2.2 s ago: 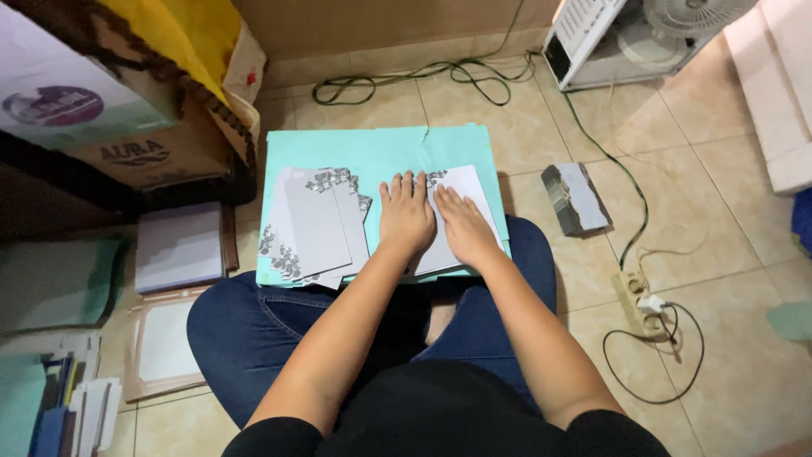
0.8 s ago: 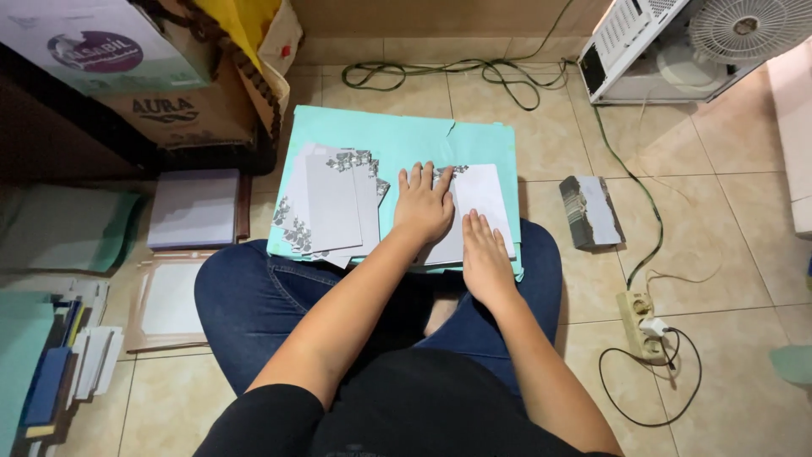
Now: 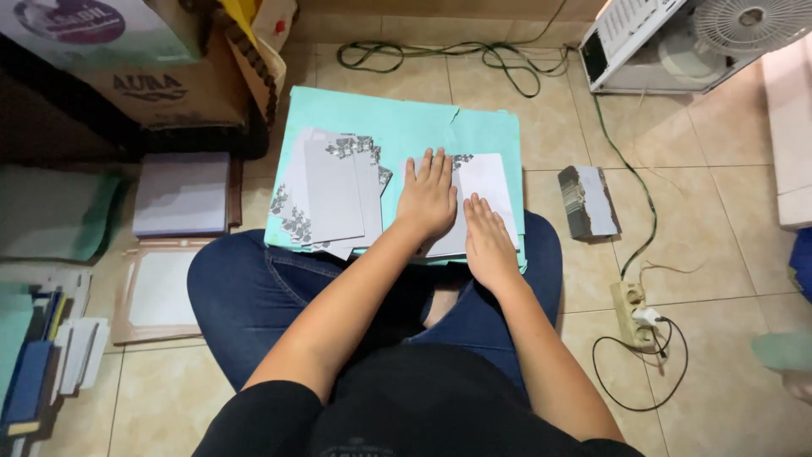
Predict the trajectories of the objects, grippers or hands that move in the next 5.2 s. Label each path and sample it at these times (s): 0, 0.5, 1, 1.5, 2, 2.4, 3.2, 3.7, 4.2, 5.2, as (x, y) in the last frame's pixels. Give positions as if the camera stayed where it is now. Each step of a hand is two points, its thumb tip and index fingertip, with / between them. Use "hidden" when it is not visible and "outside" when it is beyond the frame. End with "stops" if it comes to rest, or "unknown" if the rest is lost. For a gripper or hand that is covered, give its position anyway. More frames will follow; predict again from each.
grey and white floral card: (443, 206) (435, 211) (434, 212) (336, 191) stops
grey and white floral card: hidden hidden (488, 196) (488, 196) (460, 200) (471, 193) (451, 201) (445, 201) (451, 211) (454, 213)
left hand: (453, 187)/(448, 159) (455, 238)/(457, 207) (444, 273)/(457, 237) (366, 229)/(378, 195) (451, 223)/(457, 194) (468, 206)/(462, 184) (432, 194)/(412, 146) (448, 205)/(448, 171) (447, 192)/(446, 161) (446, 191)/(446, 163)
right hand: (471, 231)/(465, 201) (463, 186)/(460, 163) (476, 216)/(478, 200) (482, 228)/(514, 215) (480, 231)/(513, 218) (494, 220)/(505, 209) (463, 231)/(461, 203) (471, 210)/(454, 179) (473, 236)/(461, 207) (464, 195)/(454, 167)

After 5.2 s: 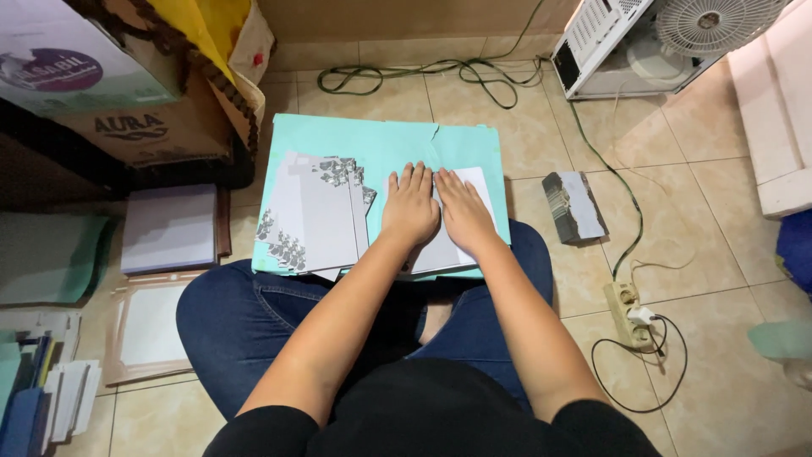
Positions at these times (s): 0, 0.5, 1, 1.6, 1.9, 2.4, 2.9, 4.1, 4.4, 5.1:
teal lap board: (383, 194) (383, 194) (383, 194) (383, 194) (383, 194) (383, 194) (383, 194) (382, 172) stops
stack of folded floral cards: (313, 215) (313, 215) (313, 215) (313, 215) (313, 215) (313, 215) (313, 215) (313, 215) (318, 199) (307, 196)
grey and white floral card: (428, 221) (429, 223) (423, 222) (425, 222) (423, 218) (423, 214) (420, 193) (329, 190) (328, 199) (310, 194)
left hand: (429, 199)/(427, 171) (431, 200)/(429, 172) (431, 198)/(435, 171) (440, 220)/(434, 189) (455, 259)/(456, 219) (444, 261)/(448, 228) (445, 228)/(454, 206) (377, 219)/(364, 190) (282, 190)/(254, 183) (295, 194)/(254, 177)
right hand: (448, 202)/(435, 175) (462, 247)/(448, 219) (451, 223)/(445, 197) (445, 189)/(435, 169) (475, 180)/(469, 149) (498, 219)/(522, 201) (493, 165)/(498, 164) (498, 161)/(503, 151) (354, 232)/(374, 202) (361, 210)/(362, 177)

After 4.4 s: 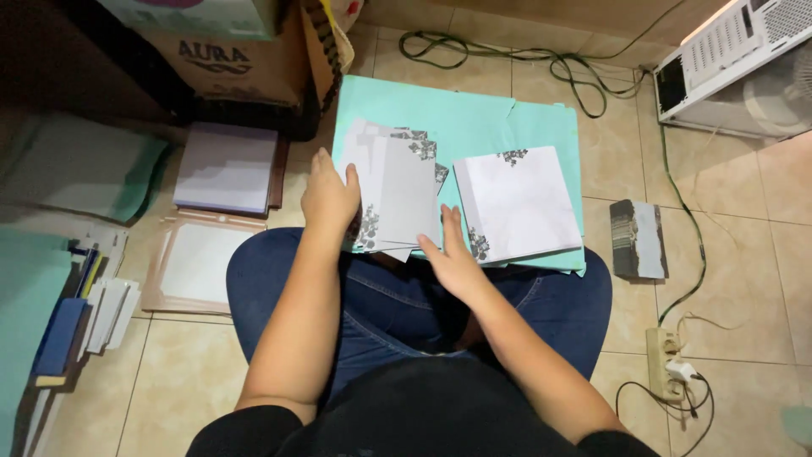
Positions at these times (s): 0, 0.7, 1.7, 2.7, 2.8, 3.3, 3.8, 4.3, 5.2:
grey and white floral card: (398, 190) (382, 184) (399, 196) stops
grey and white floral card: (518, 203) (518, 203) (521, 211) (517, 215) (515, 213) (492, 208) (491, 216) stops
left hand: (350, 167)/(322, 153) (365, 176)/(327, 149) (504, 229)/(495, 193) (523, 220)/(524, 208) (513, 213)/(516, 211) (510, 209)/(517, 181) (507, 203)/(513, 175) stops
right hand: (420, 234)/(444, 204) (433, 212)/(441, 176) (546, 235)/(575, 228) (527, 252)/(534, 232) (538, 242)/(548, 214) (526, 244)/(527, 211) (525, 220)/(514, 186) (527, 220)/(518, 187) (578, 263)/(582, 248)

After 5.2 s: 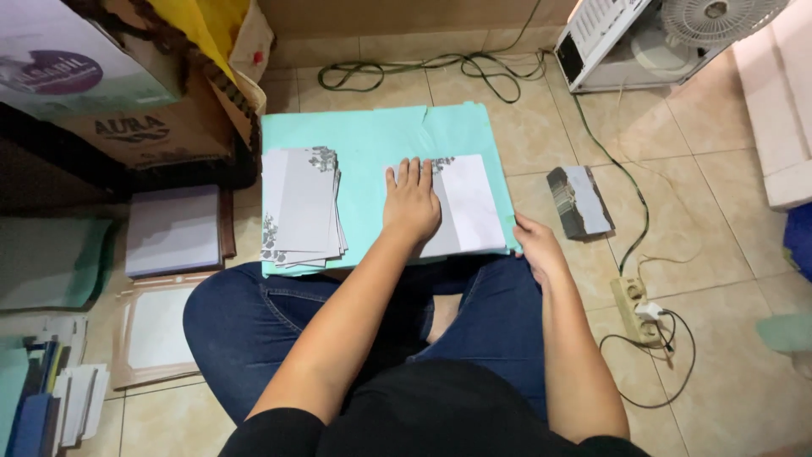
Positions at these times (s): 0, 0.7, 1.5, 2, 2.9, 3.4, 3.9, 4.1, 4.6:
grey and white floral card: (424, 208) (428, 222) (427, 224) (426, 225) (430, 225) (429, 225) (426, 223) (424, 223) (311, 209)
left hand: (429, 190)/(426, 163) (435, 204)/(431, 176) (436, 204)/(429, 177) (431, 205)/(428, 178) (434, 208)/(429, 181) (456, 282)/(455, 226) (452, 270)/(457, 243) (424, 259)/(450, 233) (334, 261)/(334, 228)
right hand: (512, 228)/(513, 214) (464, 230)/(451, 208) (455, 233)/(446, 206) (449, 195)/(444, 172) (457, 216)/(448, 190) (472, 221)/(458, 201) stops

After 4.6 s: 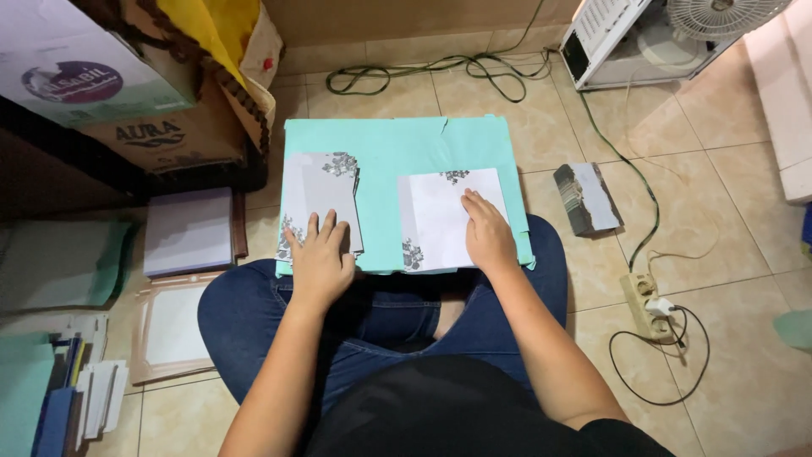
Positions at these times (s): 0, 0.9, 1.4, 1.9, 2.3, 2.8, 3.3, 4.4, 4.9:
grey and white floral card: (453, 220) (457, 217) (448, 216) (441, 216) (436, 218) stops
left hand: (344, 256)/(345, 225) (463, 225)/(458, 196) (457, 204)/(463, 198) (436, 208)/(418, 167) (451, 219)/(449, 190) (450, 209)/(448, 180) (444, 208)/(442, 179) (443, 207)/(439, 179) (454, 200)/(450, 173)
right hand: (475, 215)/(463, 198) (484, 231)/(511, 216) (463, 248)/(468, 210) (465, 237)/(464, 207) (470, 232)/(459, 203) (471, 237)/(458, 209) (461, 203)/(449, 177) (464, 232)/(456, 204) (463, 230)/(460, 202)

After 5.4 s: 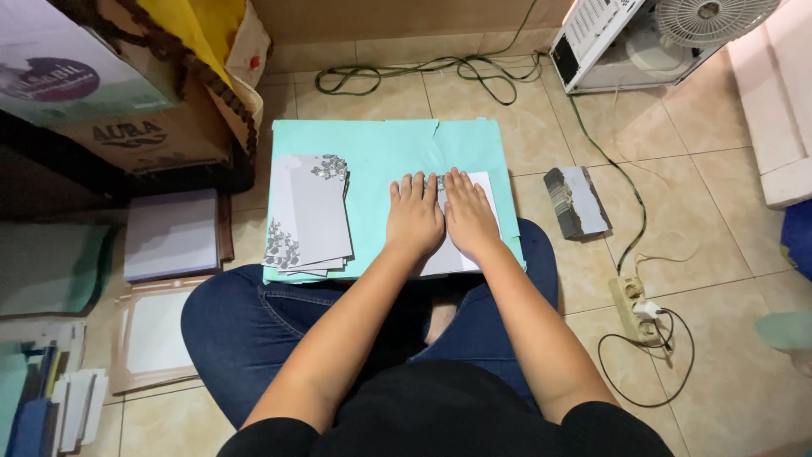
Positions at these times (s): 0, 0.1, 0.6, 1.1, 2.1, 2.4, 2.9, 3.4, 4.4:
right hand: (448, 202)/(447, 175) (449, 207)/(448, 181) (451, 211)/(450, 184) (460, 242)/(456, 212) (450, 215)/(443, 187) (457, 239)/(451, 209) (453, 226)/(447, 198) (449, 205)/(444, 178) (458, 232)/(451, 203)

